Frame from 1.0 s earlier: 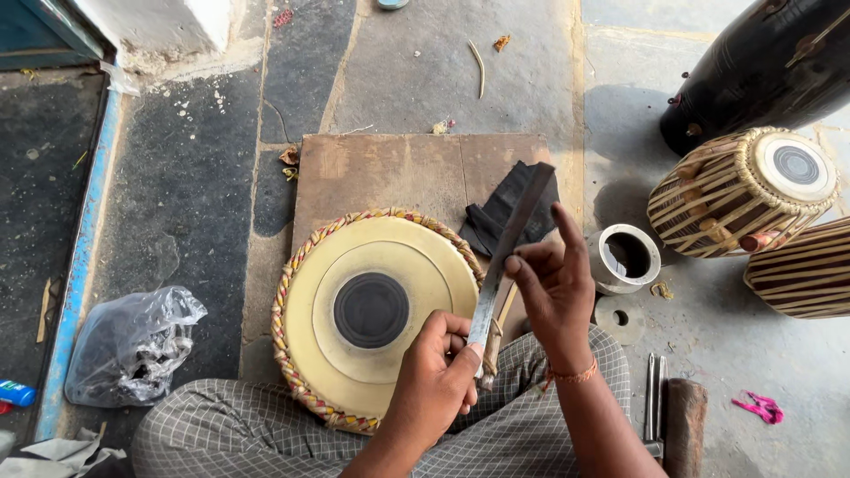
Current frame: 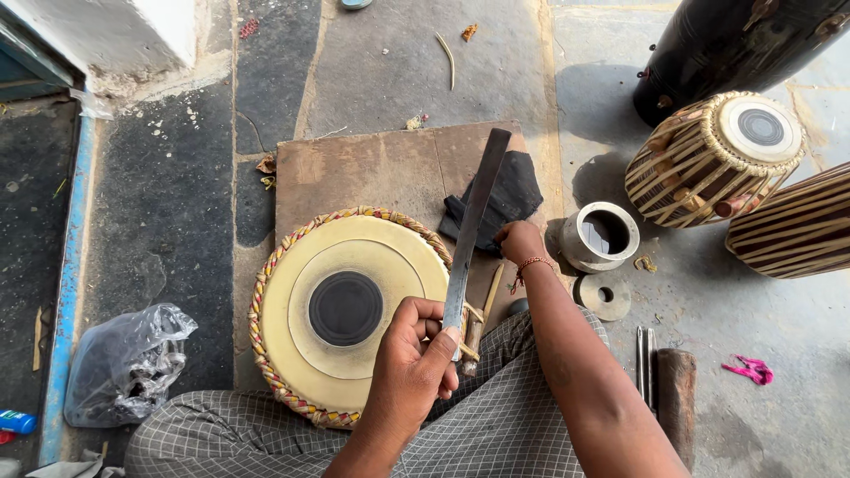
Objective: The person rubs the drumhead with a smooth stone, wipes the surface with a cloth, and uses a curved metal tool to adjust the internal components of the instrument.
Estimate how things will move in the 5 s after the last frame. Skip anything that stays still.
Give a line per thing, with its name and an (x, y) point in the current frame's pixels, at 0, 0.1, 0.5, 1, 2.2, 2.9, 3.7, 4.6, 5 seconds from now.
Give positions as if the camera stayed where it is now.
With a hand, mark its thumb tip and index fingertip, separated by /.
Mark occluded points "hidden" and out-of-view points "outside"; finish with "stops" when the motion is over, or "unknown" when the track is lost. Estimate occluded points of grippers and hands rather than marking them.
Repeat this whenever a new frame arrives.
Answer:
curved metal blade tool: (469, 236) (463, 238) (457, 237) (462, 235) (459, 238) (482, 231) (539, 251) (542, 248) (558, 252)
left hand: (455, 329)/(450, 320) (450, 332)/(446, 322) (444, 336)/(442, 325) (445, 337)/(444, 328) (445, 340)/(440, 328) (473, 326)/(467, 313) (524, 334)/(516, 323) (525, 327)/(519, 318) (526, 330)/(517, 316)
right hand: (505, 248)/(497, 240) (507, 249)/(497, 239) (508, 242)/(496, 225) (501, 236)/(490, 223) (503, 215)/(506, 212) (513, 240)/(503, 232) (563, 235)/(557, 235) (559, 258)/(553, 257) (546, 281)/(546, 275)

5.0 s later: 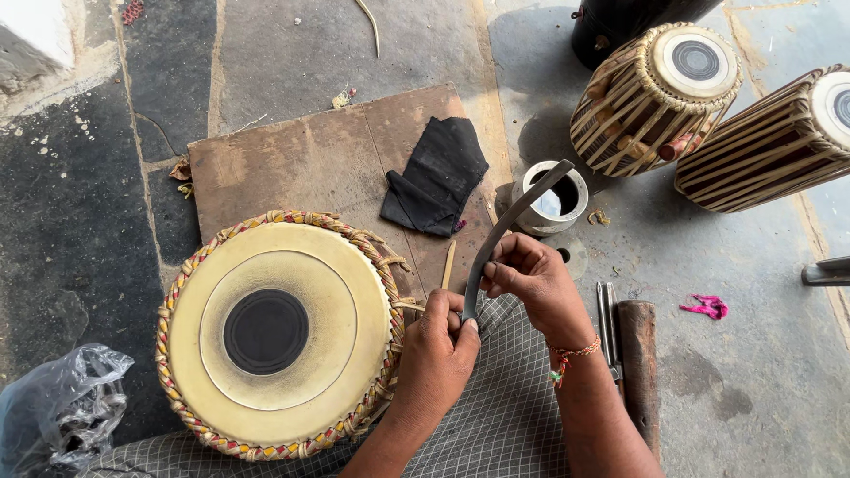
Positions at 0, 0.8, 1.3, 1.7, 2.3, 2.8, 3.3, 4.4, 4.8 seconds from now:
curved metal blade tool: (497, 234) (485, 239) (446, 239) (438, 223) (438, 212) stops
large tabla drum with yellow head and braided rim: (274, 333) (274, 333) (274, 333) (274, 333) (309, 315) (300, 318) (301, 317) (327, 310) (346, 309)
left hand: (473, 322)/(462, 309) (473, 328)/(461, 317) (465, 329)/(432, 287) (141, 271)/(117, 231) (244, 246)/(243, 225) (237, 252)/(238, 230) (238, 253)/(242, 232) (276, 227)/(280, 205) (288, 226)/(278, 221)
right hand: (489, 266)/(489, 258) (485, 268)/(488, 247) (495, 233)/(502, 222) (486, 229)/(479, 224) (480, 212)/(491, 214) (491, 202)/(484, 194) (569, 185)/(578, 183) (668, 272)/(670, 228) (694, 287)/(674, 243)

